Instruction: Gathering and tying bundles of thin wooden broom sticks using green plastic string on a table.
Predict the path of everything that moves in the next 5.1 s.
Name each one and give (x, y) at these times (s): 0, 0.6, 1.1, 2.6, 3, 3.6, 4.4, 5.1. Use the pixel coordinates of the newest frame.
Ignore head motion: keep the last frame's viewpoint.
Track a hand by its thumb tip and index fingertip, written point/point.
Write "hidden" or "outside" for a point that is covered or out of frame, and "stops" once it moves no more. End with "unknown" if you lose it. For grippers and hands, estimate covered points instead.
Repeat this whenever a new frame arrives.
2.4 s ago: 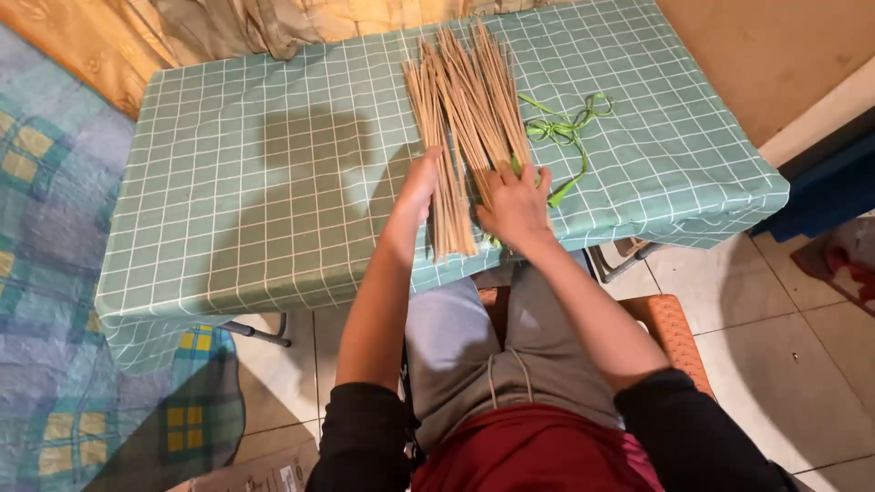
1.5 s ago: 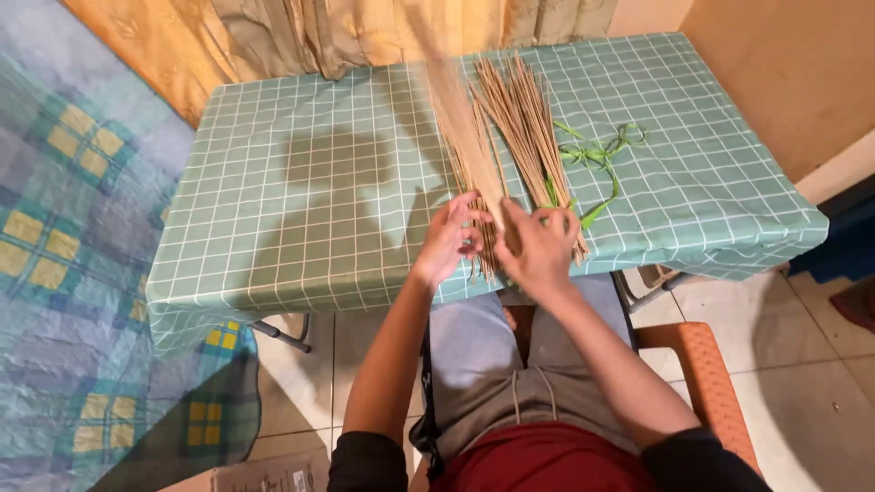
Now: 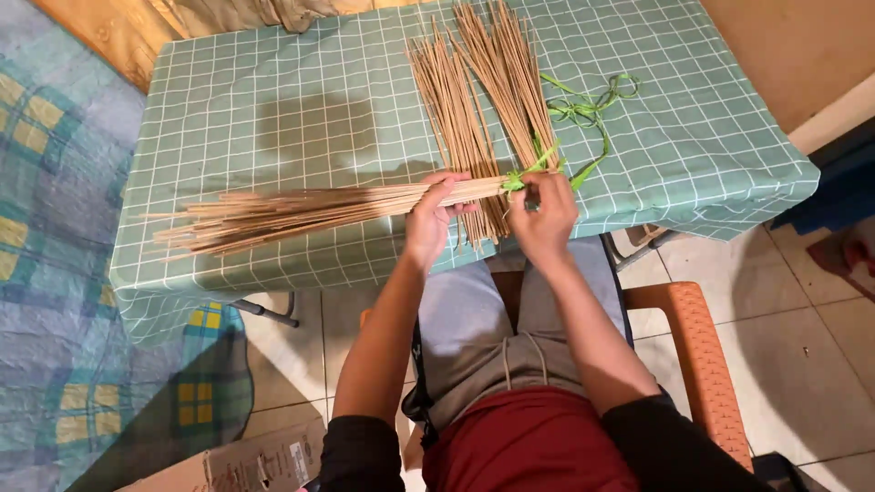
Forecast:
bundle of thin wooden sticks: (355, 205) (359, 198) (356, 192) (362, 200) (354, 207) (359, 190) (434, 85) (447, 129)
green plastic string: (517, 179) (512, 188) (505, 190) (614, 155) (673, 96) (566, 117) stops
left hand: (450, 180)/(460, 176) (438, 176)/(447, 170) (427, 172)/(436, 165) (419, 171)/(427, 173) (412, 176)/(424, 182) (424, 177)/(430, 188) (434, 166)/(441, 153) (436, 179)/(434, 166)
right hand: (525, 187)/(523, 182) (514, 201)/(516, 199) (499, 195)/(501, 193) (601, 151)/(618, 152) (656, 100)/(663, 89) (599, 158)/(646, 123) (483, 201)/(490, 156) (488, 178)/(490, 156)

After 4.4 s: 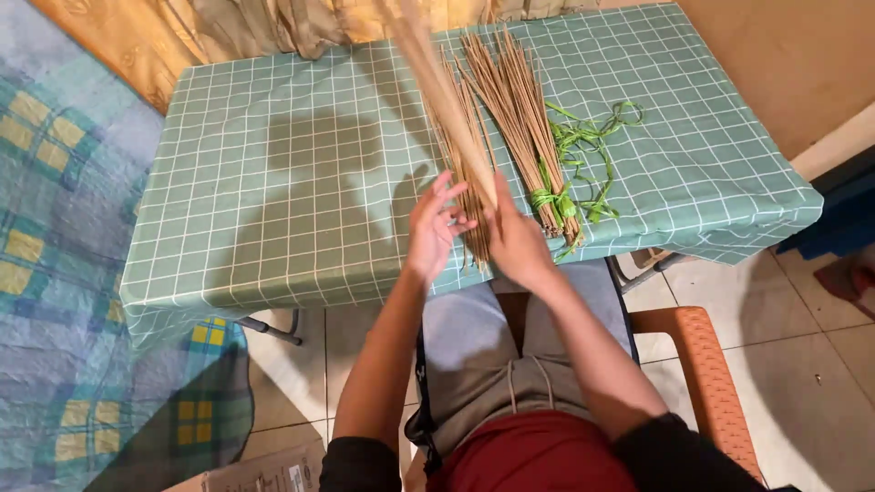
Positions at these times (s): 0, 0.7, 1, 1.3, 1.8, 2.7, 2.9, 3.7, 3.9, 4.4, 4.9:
bundle of thin wooden sticks: (446, 109) (456, 151) hidden hidden hidden hidden hidden hidden hidden hidden hidden
bundle of thin wooden sticks: (532, 123) (532, 123) (532, 123) (534, 119) (553, 106) (379, 158) (354, 190) (359, 237) (362, 241) (360, 231) (357, 235)
green plastic string: (565, 205) (565, 205) (565, 205) (565, 197) (586, 187) (533, 224) (519, 233) (502, 196) (499, 195) (492, 194) (503, 197)
left hand: (444, 187)/(450, 174) (445, 199)/(443, 186) (426, 198)/(426, 188) (426, 202)/(428, 196) (426, 200)/(429, 195) (455, 215)/(469, 190) (484, 213)/(497, 209) (471, 196)/(483, 186) (472, 194)/(485, 186) (456, 183)/(477, 190) (467, 193)/(485, 190)
right hand: (491, 221)/(499, 177) (496, 199)/(498, 177) (557, 211)/(582, 201) (556, 209)/(566, 211) (576, 199)/(587, 183) (533, 237)/(526, 193) (517, 247)/(509, 204) (504, 210)/(507, 206) (504, 211)/(503, 204) (490, 212)/(504, 199) (502, 209)/(503, 206)

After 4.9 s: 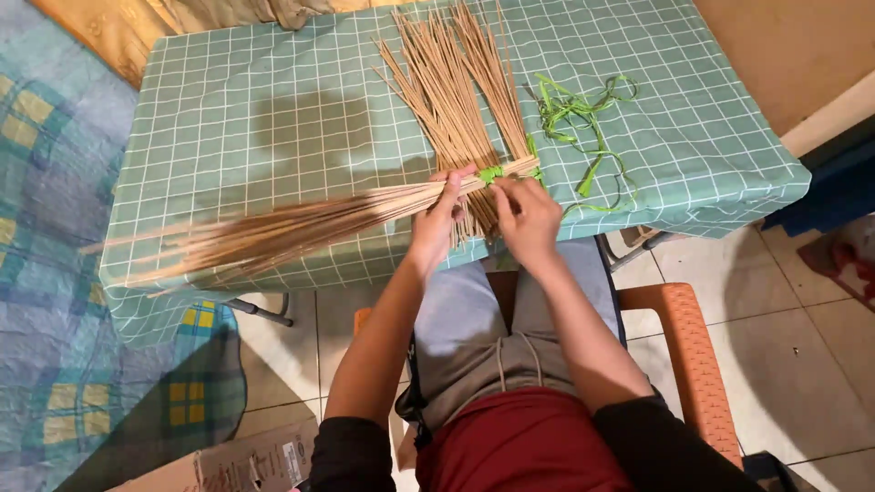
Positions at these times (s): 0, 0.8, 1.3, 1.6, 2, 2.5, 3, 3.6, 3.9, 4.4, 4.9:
bundle of thin wooden sticks: (342, 215) (331, 207) (321, 235) (329, 226) (330, 261) (329, 231) (341, 220) (349, 207) (344, 207) (326, 212) (325, 209)
green plastic string: (491, 174) (498, 184) (509, 198) (510, 184) (514, 181) (488, 169) (474, 157) (511, 176) (552, 160) (565, 99) (435, 86)
left hand: (455, 170)/(473, 167) (469, 171)/(482, 174) (504, 198)/(512, 189) (480, 187)/(493, 182) (494, 190)/(501, 189) (453, 173)/(461, 174) (431, 169)/(446, 173) (439, 177)/(454, 186) (433, 170)/(445, 179) (409, 169)/(419, 175) (402, 166)/(414, 172)
right hand: (491, 187)/(493, 183) (502, 196)/(507, 187) (531, 198)/(527, 194) (532, 183)/(534, 168) (533, 183)/(529, 169) (496, 218)/(483, 184) (511, 188)/(557, 122) (495, 179)/(571, 132) (546, 167)/(587, 135) (595, 82)/(670, 27) (604, 210)/(583, 172)

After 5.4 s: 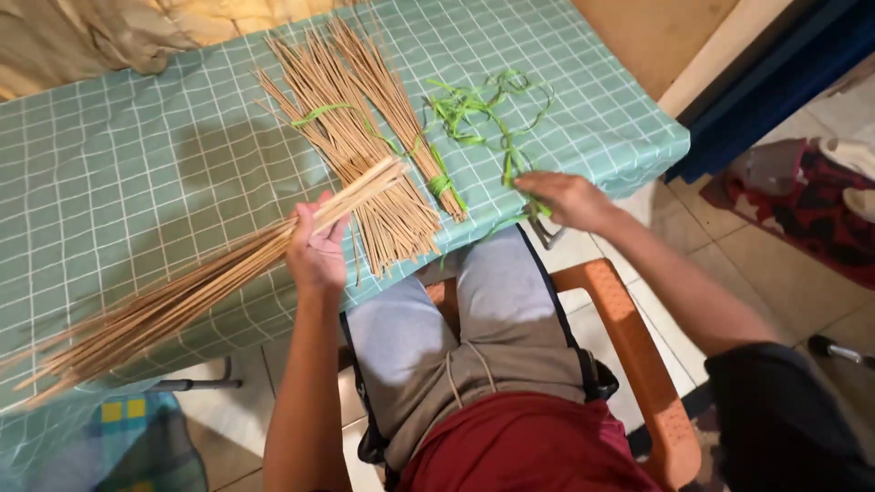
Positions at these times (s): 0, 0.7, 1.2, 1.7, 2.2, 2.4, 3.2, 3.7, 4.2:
bundle of thin wooden sticks: (219, 273) (231, 265) (231, 263) (218, 270) (218, 271) (218, 270) (213, 230) (226, 176) (335, 104)
green plastic string: (495, 112) (496, 98) (464, 101) (492, 88) stops
green plastic string: (325, 112) (325, 112) (325, 112) (316, 105) (368, 97) (434, 87) (444, 98) (444, 98) hidden
left hand: (294, 207)/(313, 213) (306, 204)/(322, 206) (314, 205)/(335, 201) (312, 203)/(324, 206) (313, 204)/(333, 205) (315, 205)/(331, 206) (338, 204)/(350, 207) (353, 195)/(355, 199) (344, 206)/(363, 213)
right hand: (535, 199)/(516, 187) (502, 40)/(510, 37) (456, 69)/(448, 54) (412, 145)/(407, 142) (452, 130)/(455, 131) (504, 104)/(503, 105) (372, 258)/(359, 206) (383, 253)/(360, 218) (414, 214)/(403, 157)

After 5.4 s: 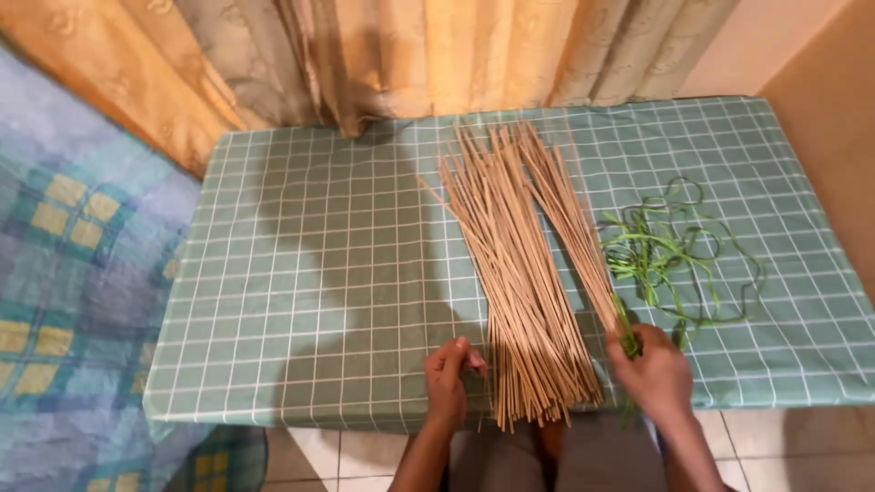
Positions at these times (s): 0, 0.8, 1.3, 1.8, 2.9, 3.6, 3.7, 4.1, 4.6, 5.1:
bundle of thin wooden sticks: (581, 246) (600, 331) (600, 331) (600, 331) (600, 331) (585, 272) (587, 265) (606, 273) (406, 373) (380, 369)
green plastic string: (628, 339) (636, 432) (636, 432) (636, 432) (636, 432) (623, 354) (633, 349) (649, 386) (562, 407) (545, 378)
left hand: (462, 340)/(477, 366) outside outside outside outside/(650, 488) (513, 378)/(514, 396) (489, 370)/(499, 387) (484, 354)/(503, 365) (484, 343)/(508, 340) (499, 363)/(519, 352)
right hand: (612, 335)/(628, 338) (629, 463)/(584, 440) outside outside (626, 469)/(585, 490) (593, 356)/(619, 350) (611, 345)/(625, 342) (626, 374)/(653, 363) (553, 409)/(563, 381) (573, 371)/(573, 366)

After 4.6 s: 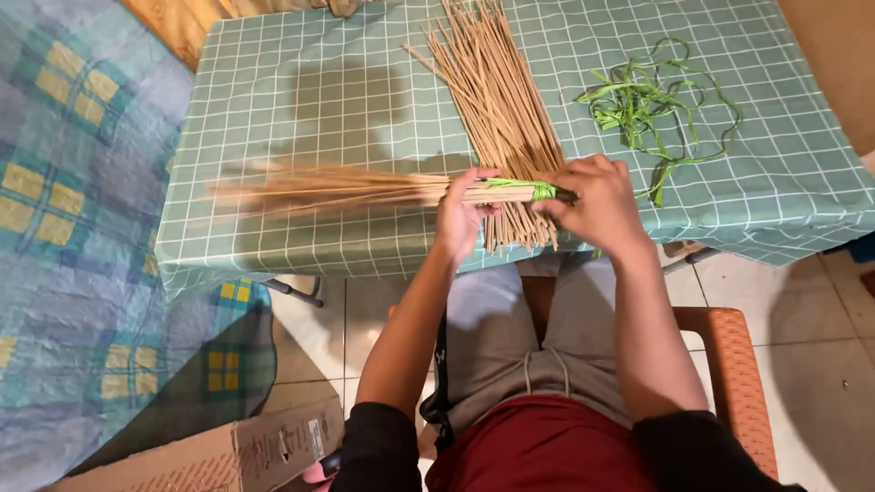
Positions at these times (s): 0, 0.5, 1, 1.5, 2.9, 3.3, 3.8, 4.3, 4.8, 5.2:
pile of loose wooden broom sticks: (503, 120) (503, 120) (503, 120) (503, 120) (503, 120) (503, 120) (503, 120) (523, 110) stops
bundle of thin wooden sticks: (396, 191) (372, 194) (402, 211) (417, 203) (369, 171) (417, 108) (546, 82) hidden hidden hidden
green plastic string: (539, 190) (526, 193) (566, 179) (554, 181) (596, 102) stops
left hand: (470, 170)/(493, 172) (483, 182)/(503, 179) (487, 183)/(504, 175) (469, 181)/(489, 172) (478, 188)/(481, 189) (500, 181)/(515, 192) (500, 188)/(498, 176) (533, 156)/(518, 142) (534, 166)/(519, 142) (504, 190)/(506, 183)
right hand: (532, 211)/(541, 184) (554, 199)/(554, 190) (597, 171)/(602, 165) (580, 181)/(605, 145) (504, 229)/(497, 181) (522, 214)/(517, 170) (572, 162)/(570, 127) (548, 178)/(557, 175) (562, 170)/(565, 175) (568, 174)/(567, 169)

